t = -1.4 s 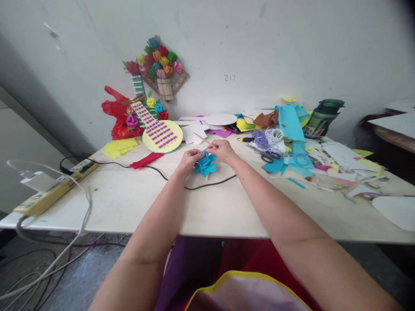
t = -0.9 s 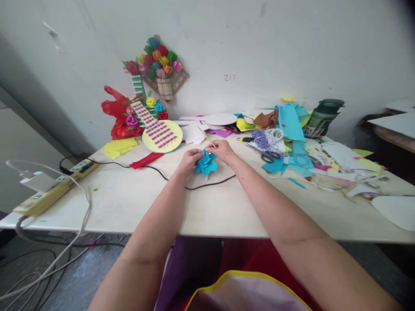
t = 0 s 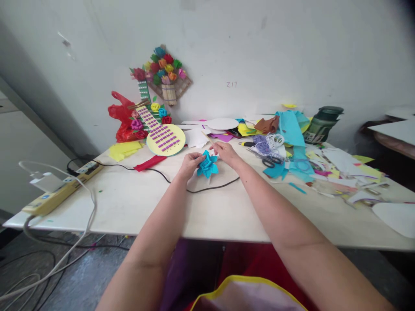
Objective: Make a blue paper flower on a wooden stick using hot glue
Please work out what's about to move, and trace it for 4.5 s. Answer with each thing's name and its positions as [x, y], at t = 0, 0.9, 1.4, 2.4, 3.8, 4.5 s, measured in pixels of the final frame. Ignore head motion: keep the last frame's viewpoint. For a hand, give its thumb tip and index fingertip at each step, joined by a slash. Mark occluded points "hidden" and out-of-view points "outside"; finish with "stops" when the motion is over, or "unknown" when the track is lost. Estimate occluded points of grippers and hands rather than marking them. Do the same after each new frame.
thin wooden stick: [209, 143] [206, 150] [208, 153] [206, 156] [204, 156] [245, 161]
right hand: [212, 143]/[209, 150] [210, 154]/[206, 152] [211, 157]/[206, 157] [210, 158]/[205, 158] [207, 155]/[206, 159] [207, 156]/[205, 157]

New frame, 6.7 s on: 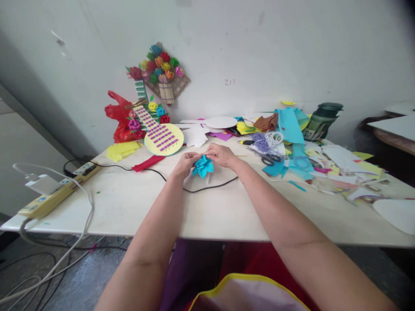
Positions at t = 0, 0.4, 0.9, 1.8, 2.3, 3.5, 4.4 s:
thin wooden stick: [241, 156] [241, 153] [240, 153] [241, 156] [242, 156] [240, 153] [210, 156]

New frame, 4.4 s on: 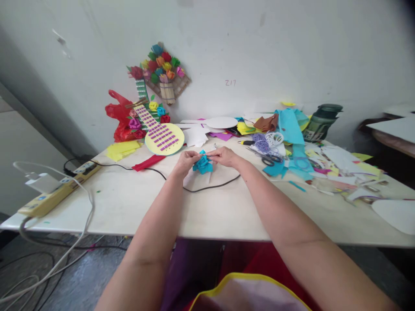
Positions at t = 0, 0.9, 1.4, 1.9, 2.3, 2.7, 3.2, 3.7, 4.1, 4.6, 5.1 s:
blue paper flower: [203, 163] [204, 162] [203, 162] [201, 160] [198, 157] [199, 157] [199, 158] [197, 154] stops
thin wooden stick: [211, 155] [213, 154] [214, 154] [215, 151] [230, 147] [241, 154] [255, 163] stops
white hot glue gun: hidden hidden hidden [215, 155] [215, 155] [215, 155] [215, 154] [226, 139] [221, 140] [220, 142] [217, 143]
left hand: [205, 156]/[200, 160] [205, 158]/[204, 156] [203, 153]/[200, 159] [201, 149]/[196, 158] [197, 147]/[194, 155] [197, 146]/[194, 155] [197, 146]/[194, 155] [194, 144]/[192, 155] stops
right hand: [209, 159]/[203, 155] [210, 157]/[205, 154] [209, 157]/[205, 154] [214, 155]/[210, 152] [229, 147]/[229, 149] [233, 148]/[233, 150] [223, 160]/[222, 154] [224, 148]/[225, 146] [218, 150]/[221, 153] [214, 153]/[220, 155] [213, 154]/[220, 156]

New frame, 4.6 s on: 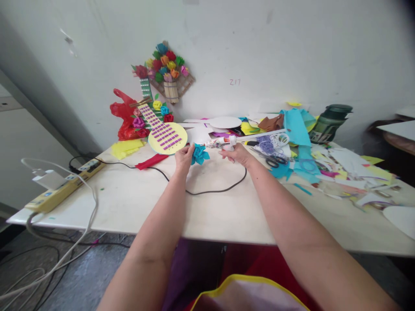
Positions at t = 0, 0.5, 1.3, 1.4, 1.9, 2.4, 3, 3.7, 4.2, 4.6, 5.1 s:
blue paper flower: [200, 155] [200, 155] [199, 155] [200, 155] [199, 155] [200, 153] [202, 153] [207, 152] [209, 153] stops
white hot glue gun: [224, 142] [222, 143] [219, 144] [218, 144] [217, 145] [225, 135] [236, 137] [228, 139] stops
left hand: [196, 143]/[192, 155] [196, 143]/[193, 155] [196, 144]/[193, 155] [196, 144]/[194, 154] [196, 145]/[195, 152] [197, 144]/[195, 152] [199, 147]/[197, 150] [202, 149]/[202, 149] [204, 150]/[202, 151] [205, 150]/[203, 152] [208, 152]/[204, 155]
right hand: [217, 153]/[224, 155] [216, 154]/[223, 157] [216, 154]/[218, 152] [216, 154]/[218, 151] [215, 155]/[217, 152] [219, 146]/[225, 150] [223, 141]/[226, 141] [216, 149]/[218, 144] stops

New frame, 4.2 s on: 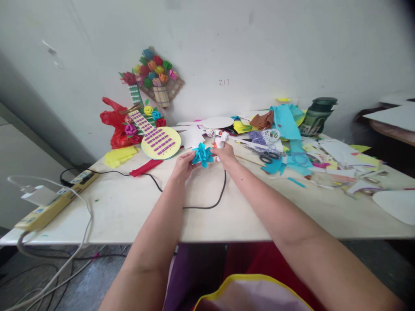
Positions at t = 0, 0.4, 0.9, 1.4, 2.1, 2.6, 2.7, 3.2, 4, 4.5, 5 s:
blue paper flower: [203, 155] [203, 156] [205, 157] [205, 157] [200, 163] [190, 154] [189, 154] [196, 156] [197, 158] stops
thin wooden stick: [248, 160] [248, 160] [248, 160] [248, 160] [248, 160] [248, 160] [248, 160] [248, 160] hidden hidden [212, 139]
white hot glue gun: [219, 139] [219, 140] [219, 139] [218, 139] [213, 142] [211, 148] [211, 149] [213, 154] [215, 157] stops
left hand: [197, 152]/[196, 154] [198, 152]/[196, 154] [200, 154]/[197, 157] [200, 154]/[197, 157] [197, 155]/[193, 159] [182, 151]/[179, 156] [182, 151]/[180, 156] [189, 151]/[188, 155] [191, 152]/[190, 156] stops

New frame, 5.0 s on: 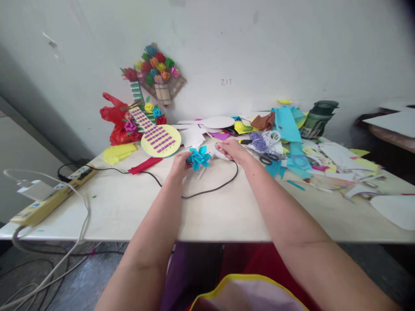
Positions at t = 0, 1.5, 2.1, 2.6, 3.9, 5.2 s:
blue paper flower: [199, 157] [199, 160] [199, 162] hidden [199, 165] [199, 166]
thin wooden stick: [213, 138] [204, 149] [202, 150] [203, 151] [200, 151] [199, 154]
right hand: [218, 143]/[217, 149] [209, 152]/[204, 151] [208, 154]/[202, 152] [207, 155]/[201, 153] [208, 156]/[201, 153] [205, 157]/[198, 156]

